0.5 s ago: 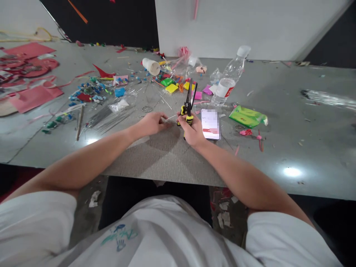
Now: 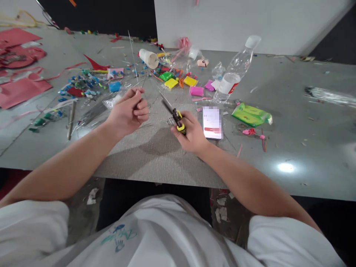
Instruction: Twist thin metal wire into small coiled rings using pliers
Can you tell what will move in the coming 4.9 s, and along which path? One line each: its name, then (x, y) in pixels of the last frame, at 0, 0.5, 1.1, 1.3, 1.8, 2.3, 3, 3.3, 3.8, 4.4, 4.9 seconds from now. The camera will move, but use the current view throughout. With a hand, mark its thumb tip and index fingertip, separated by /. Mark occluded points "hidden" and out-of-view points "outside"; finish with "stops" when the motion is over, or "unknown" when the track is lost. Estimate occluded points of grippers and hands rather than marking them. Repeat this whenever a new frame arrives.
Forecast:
black and yellow pliers: (176, 117) (172, 130) (177, 127) (178, 127) (179, 126) (177, 128) (177, 129) (177, 129) (179, 131) (183, 134) (180, 132)
thin metal wire: (134, 63) (147, 121) (148, 123) (142, 117) (148, 120) (137, 113) (123, 112) (119, 113) (114, 112) (110, 113) (114, 114)
left hand: (145, 92)/(143, 94) (149, 103)/(146, 111) (148, 113)/(145, 107) (142, 101)/(138, 111) (152, 113)/(142, 117) (148, 120)/(142, 120) (156, 122)/(143, 123) (157, 120)/(141, 121) (151, 109)/(144, 117) (151, 123)/(138, 128) (150, 125)/(140, 128)
right hand: (171, 128)/(174, 129) (178, 133)/(176, 131) (180, 130)/(180, 128) (179, 129)/(181, 126) (177, 132)/(184, 127) (177, 131)/(180, 128) (173, 136)/(182, 133) (174, 136)/(182, 132) (173, 139)/(184, 133) (172, 139)/(187, 134) (174, 142)/(183, 134)

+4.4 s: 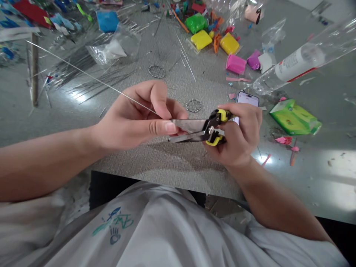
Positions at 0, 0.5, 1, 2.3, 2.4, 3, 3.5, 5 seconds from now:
black and yellow pliers: (210, 129) (210, 129) (209, 129) (208, 128) (207, 128) (204, 128) (203, 123) (206, 132)
thin metal wire: (101, 83) (111, 86) (112, 88) (112, 89) (108, 87) (103, 95) (104, 102) hidden
left hand: (198, 128)/(163, 126) (191, 128)/(160, 120) (195, 127)/(161, 120) (203, 127)/(158, 120) (203, 129)/(159, 121) (201, 136)/(163, 133) (199, 142)/(166, 137) (179, 139)/(161, 132)
right hand: (195, 136)/(212, 129) (200, 142)/(211, 131) (203, 139)/(213, 133) (199, 135)/(207, 130) (201, 136)/(206, 131) (206, 136)/(207, 130) (207, 130)/(198, 119) (205, 138)/(209, 138)

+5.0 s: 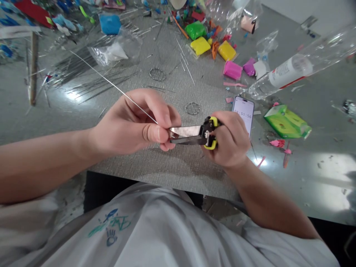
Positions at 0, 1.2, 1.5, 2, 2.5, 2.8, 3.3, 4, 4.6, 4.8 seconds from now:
black and yellow pliers: (205, 133) (207, 133) (207, 133) (207, 134) (205, 130) (201, 127) (198, 129) (205, 113) (205, 119) (206, 117)
thin metal wire: (120, 90) (121, 84) (126, 83) (126, 81) (128, 84) (131, 83) (132, 80) (133, 74) (140, 83) (140, 83)
left hand: (182, 139)/(164, 132) (187, 128)/(147, 124) (182, 124)/(143, 122) (181, 125)/(147, 123) (176, 119)/(143, 116) (166, 102)/(141, 104) (161, 102)/(137, 99) (171, 93)/(151, 93) (175, 96)/(153, 98) (176, 94)/(155, 95)
right hand: (204, 140)/(208, 139) (205, 137)/(211, 139) (207, 135)/(213, 141) (207, 136)/(211, 143) (203, 136)/(209, 140) (202, 133)/(205, 137) (203, 135)/(204, 138) (211, 124)/(208, 117) (215, 126)/(215, 139) (216, 126)/(215, 139)

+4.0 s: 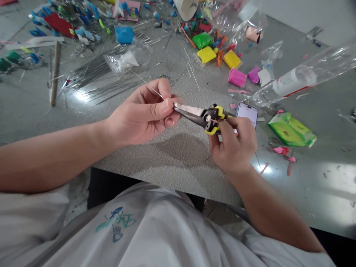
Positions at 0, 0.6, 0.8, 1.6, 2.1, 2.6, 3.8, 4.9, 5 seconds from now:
black and yellow pliers: (209, 119) (209, 125) (210, 123) (212, 123) (210, 127) (210, 129) (210, 127) (207, 126) (207, 126)
thin metal wire: (151, 88) (157, 95) (156, 94) (146, 97) (134, 99) (135, 98) (134, 96) (133, 103) (132, 103)
left hand: (182, 104)/(164, 103) (186, 108)/(165, 107) (187, 105)/(167, 104) (184, 96)/(152, 102) (187, 106)/(151, 108) (189, 103)/(155, 106) (182, 105)/(155, 109) (187, 118)/(160, 117) (187, 117)/(157, 116)
right hand: (215, 129)/(212, 123) (219, 131)/(218, 145) (219, 132)/(218, 144) (216, 130)/(217, 135) (210, 133)/(209, 135) (211, 135)/(211, 138) (208, 134)/(211, 135) (203, 132)/(204, 128) (202, 133)/(203, 128)

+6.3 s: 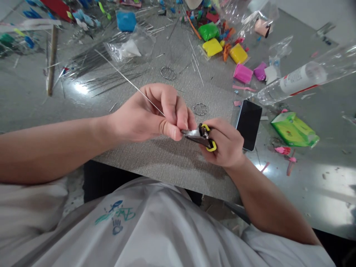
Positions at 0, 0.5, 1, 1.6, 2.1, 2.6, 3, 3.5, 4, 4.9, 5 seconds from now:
black and yellow pliers: (204, 136) (206, 132) (206, 135) (203, 138) (204, 130) (201, 135) (209, 120) (207, 125) (204, 125) (202, 128) (202, 123)
thin metal wire: (136, 89) (138, 94) (135, 92) (138, 93) (151, 100) (153, 103) (146, 91) (123, 87) (124, 88) (134, 90) (137, 93)
left hand: (196, 135)/(158, 129) (195, 124)/(159, 122) (196, 134)/(160, 126) (193, 139)/(153, 124) (191, 107)/(160, 114) (190, 110)/(151, 117) (185, 112)/(165, 107) (188, 118)/(164, 120) (189, 118)/(171, 113) (192, 113)/(160, 116) (191, 95)/(161, 105)
right hand: (200, 140)/(202, 141) (201, 137)/(204, 138) (200, 139)/(203, 141) (196, 142)/(203, 147) (198, 135)/(201, 138) (194, 139)/(200, 143) (204, 127)/(210, 130) (205, 128)/(206, 134) (197, 129)/(200, 128) (195, 133)/(197, 133) (196, 131)/(198, 130)

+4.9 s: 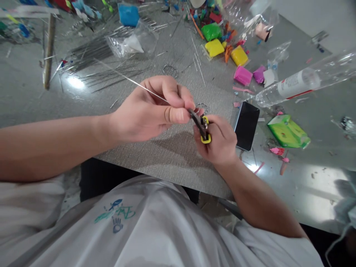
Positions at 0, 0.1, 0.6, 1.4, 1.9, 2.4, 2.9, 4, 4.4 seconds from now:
black and yellow pliers: (203, 128) (204, 123) (201, 127) (206, 121) (205, 125) (204, 121) (205, 131) (204, 129) (203, 128)
thin metal wire: (144, 88) (145, 90) (142, 83) (138, 74) (134, 77) (129, 79) (127, 77) (134, 80) (138, 80)
left hand: (201, 112)/(166, 115) (199, 95)/(166, 104) (199, 102)/(161, 106) (195, 104)/(157, 103) (196, 143)/(156, 118) (204, 112)/(162, 108) (202, 104)/(153, 115) (212, 137)/(158, 113) (194, 120)/(162, 114)
right hand: (197, 132)/(198, 132) (197, 130)/(199, 129) (195, 134)/(198, 135) (203, 126)/(205, 127) (203, 129)/(202, 133) (201, 128)/(200, 129) (194, 141)/(203, 141) (201, 130)/(201, 132) (201, 130)/(201, 133)

